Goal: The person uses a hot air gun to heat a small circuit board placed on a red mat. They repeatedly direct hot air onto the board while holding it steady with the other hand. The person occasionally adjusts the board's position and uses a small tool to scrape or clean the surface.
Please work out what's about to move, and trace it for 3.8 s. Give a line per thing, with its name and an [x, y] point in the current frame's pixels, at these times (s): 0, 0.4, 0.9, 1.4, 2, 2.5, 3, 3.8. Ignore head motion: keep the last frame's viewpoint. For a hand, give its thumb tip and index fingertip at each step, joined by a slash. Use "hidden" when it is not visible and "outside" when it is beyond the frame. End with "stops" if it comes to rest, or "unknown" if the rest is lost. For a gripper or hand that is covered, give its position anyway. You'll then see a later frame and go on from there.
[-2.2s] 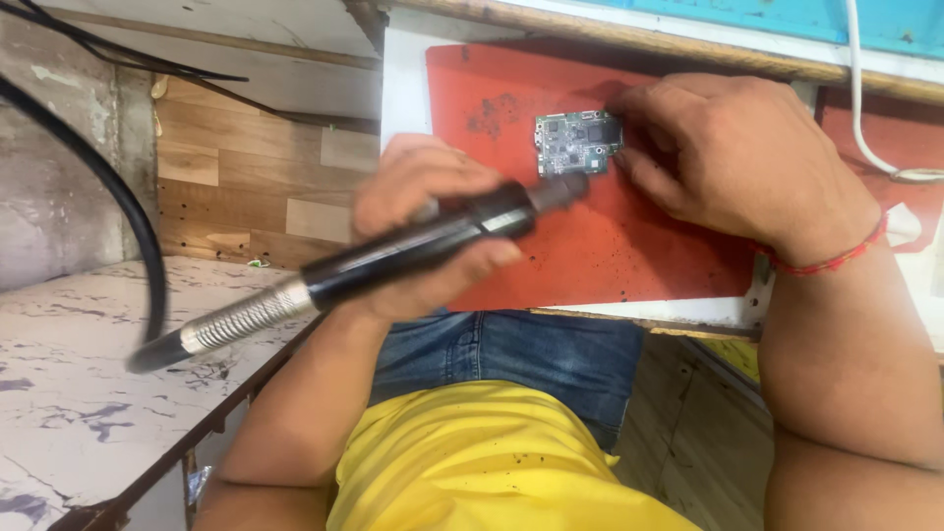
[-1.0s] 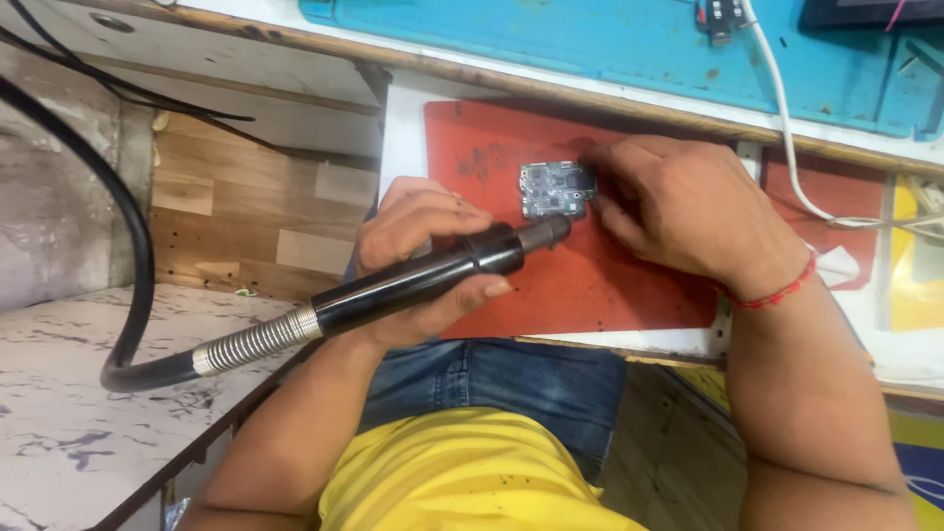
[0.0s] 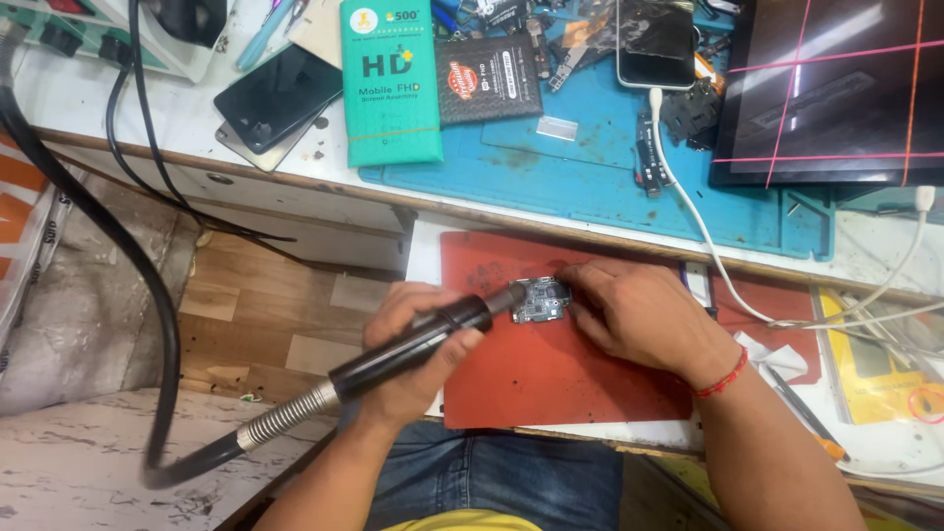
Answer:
black hot air gun: [401, 354] [413, 371] [413, 359] [403, 357] [418, 364] [416, 356] [420, 365] [408, 352]

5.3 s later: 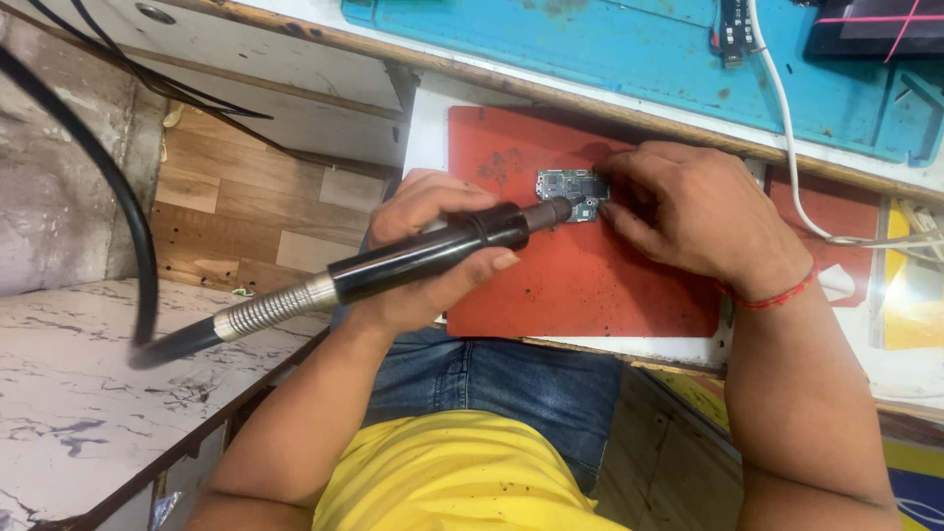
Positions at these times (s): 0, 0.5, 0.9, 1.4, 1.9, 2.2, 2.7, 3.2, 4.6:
black hot air gun: [417, 257] [420, 260] [413, 249] [403, 246] [399, 247] [417, 263] [411, 260] [380, 252] [394, 251]
small circuit board: [571, 193] [570, 194] [565, 202] [565, 200] [573, 193] [575, 192] [569, 189] [566, 188] [545, 193]
left hand: [518, 272]/[492, 215] [523, 280]/[503, 224] [508, 250]/[482, 196] [501, 250]/[476, 204] [500, 252]/[475, 212] [511, 265]/[488, 212] [509, 257]/[489, 214] [480, 244]/[456, 201] [489, 248]/[463, 199]
right hand: [614, 209]/[604, 168] [613, 209]/[604, 168] [610, 218]/[597, 177] [609, 212]/[606, 174] [602, 224]/[592, 161] [603, 222]/[595, 165] [601, 217]/[587, 155] [602, 215]/[586, 154] [592, 210]/[582, 169]

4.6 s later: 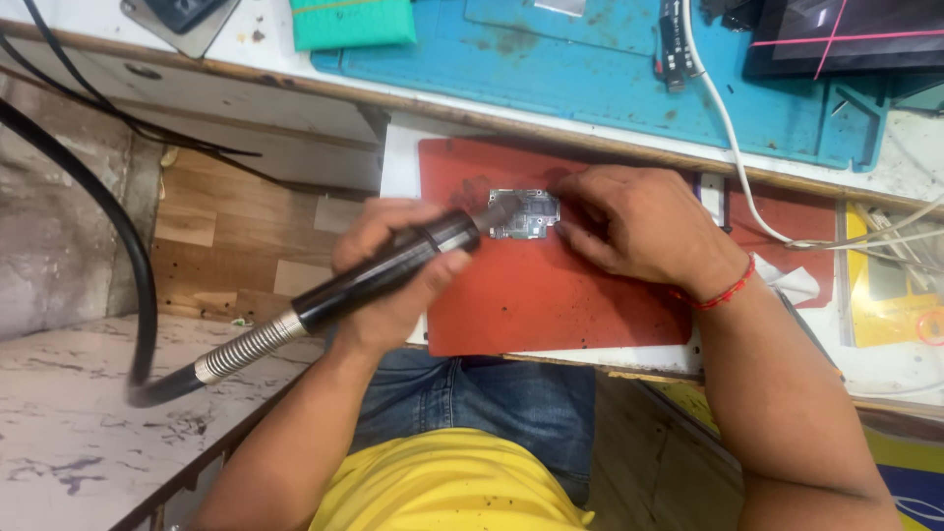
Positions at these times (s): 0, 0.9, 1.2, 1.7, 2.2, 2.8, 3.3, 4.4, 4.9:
black hot air gun: [376, 274] [391, 295] [384, 279] [366, 276] [376, 289] [397, 295] [374, 285] [382, 293] [387, 298]
small circuit board: [524, 212] [539, 209] [543, 215] [540, 222] [535, 211] [527, 217] [538, 212] [535, 212] [530, 216]
left hand: [466, 267]/[441, 222] [474, 272]/[446, 241] [480, 281]/[457, 236] [463, 285]/[437, 244] [473, 298]/[448, 246] [486, 289]/[460, 241] [466, 272]/[436, 222] [474, 294]/[450, 236] [478, 292]/[456, 240]

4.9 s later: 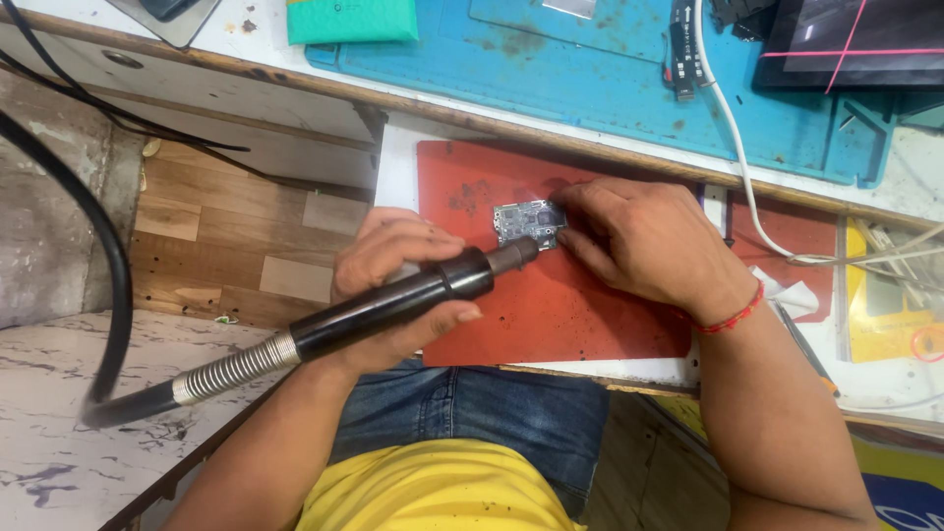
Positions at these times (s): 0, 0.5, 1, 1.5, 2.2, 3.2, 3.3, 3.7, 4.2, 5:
black hot air gun: [381, 310] [381, 319] [398, 320] [382, 305] [363, 294] [363, 289] [368, 304] [355, 290] [369, 290] [418, 337]
left hand: [475, 304]/[453, 250] [468, 308]/[443, 253] [481, 312]/[457, 260] [466, 291]/[442, 260] [446, 284]/[420, 239] [459, 286]/[431, 239] [457, 297]/[433, 244] [452, 285]/[426, 241] [471, 294]/[440, 249] [504, 340]/[461, 252]
right hand: [569, 237]/[562, 200] [572, 233]/[560, 198] [575, 234]/[563, 195] [579, 234]/[573, 198] [574, 234]/[566, 196] [580, 238]/[572, 200] [581, 236]/[576, 199] [583, 236]/[579, 199] [576, 236]/[571, 199] [507, 305]/[491, 233]

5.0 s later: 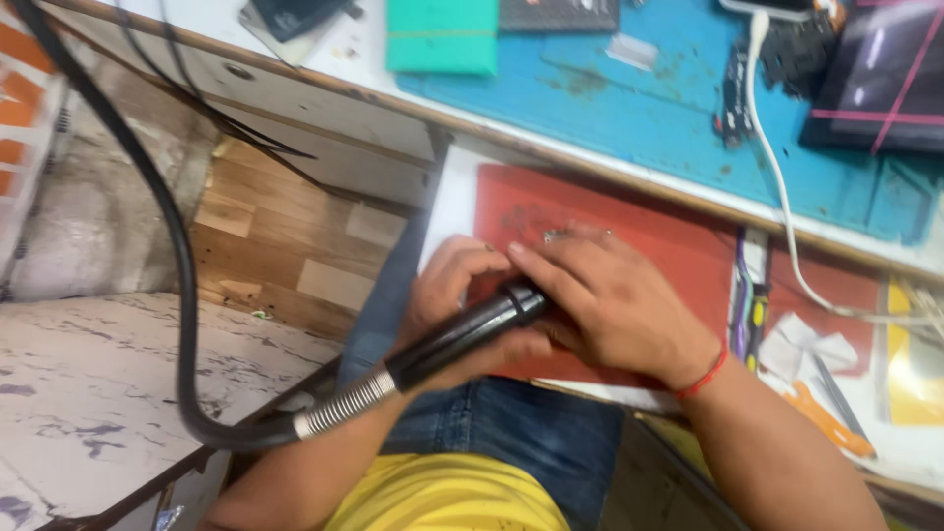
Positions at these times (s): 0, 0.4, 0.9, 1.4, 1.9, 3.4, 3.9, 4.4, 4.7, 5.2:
black hot air gun: [457, 338] [340, 151] outside [195, 26] hidden [189, 25] stops
small circuit board: [572, 239] [572, 239] [569, 256] [577, 255] [572, 257] [570, 268] [575, 269] [575, 282] stops
purple toothbrush: [739, 302] hidden hidden hidden [738, 290] [600, 305] [580, 336] [612, 329] [610, 304] [608, 336]
left hand: [534, 351]/[499, 264] [264, 209]/[299, 166] outside outside [555, 296]/[553, 239] [546, 305]/[539, 255] [546, 303]/[533, 253] [544, 313]/[535, 259] [549, 307]/[539, 251] [548, 304]/[547, 243]
right hand: [538, 319]/[531, 248] [596, 246]/[683, 178] [593, 270]/[604, 228] [627, 250]/[640, 245] [720, 324]/[763, 308] [611, 344]/[592, 281] [606, 354]/[575, 291] [623, 367]/[600, 304] [625, 353]/[607, 281] [617, 367]/[598, 302]

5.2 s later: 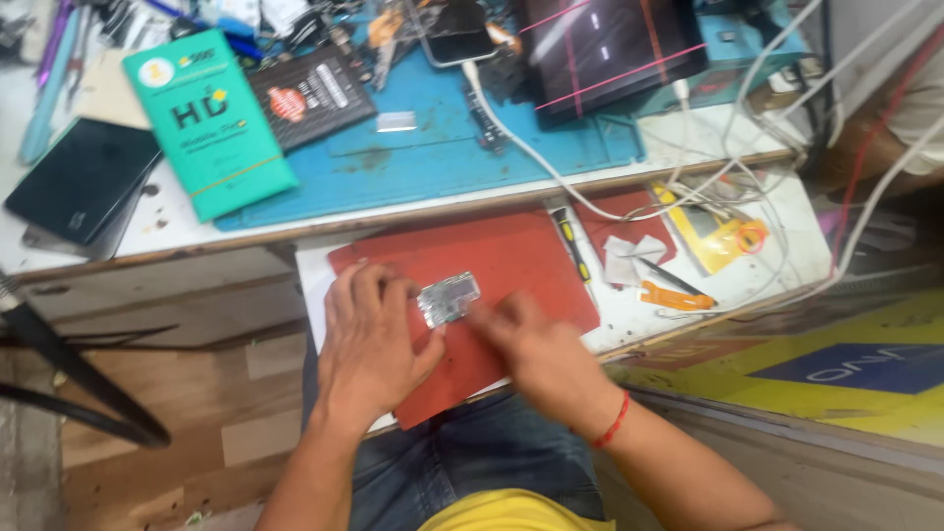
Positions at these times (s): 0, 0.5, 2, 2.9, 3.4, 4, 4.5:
purple toothbrush: [494, 326] [496, 342] [482, 322] [501, 309] [494, 332] [458, 318] [506, 297]
left hand: [439, 329]/[411, 283] [435, 334]/[411, 293] [440, 337]/[408, 294] [438, 336]/[405, 297] [436, 340]/[400, 302] [436, 341]/[399, 294] [439, 339]/[406, 299]
right hand: [517, 346]/[476, 305] [505, 351]/[468, 313] [508, 339]/[462, 304] [524, 331]/[477, 290] [514, 346]/[467, 316] [482, 340]/[439, 312] [527, 320]/[486, 284]

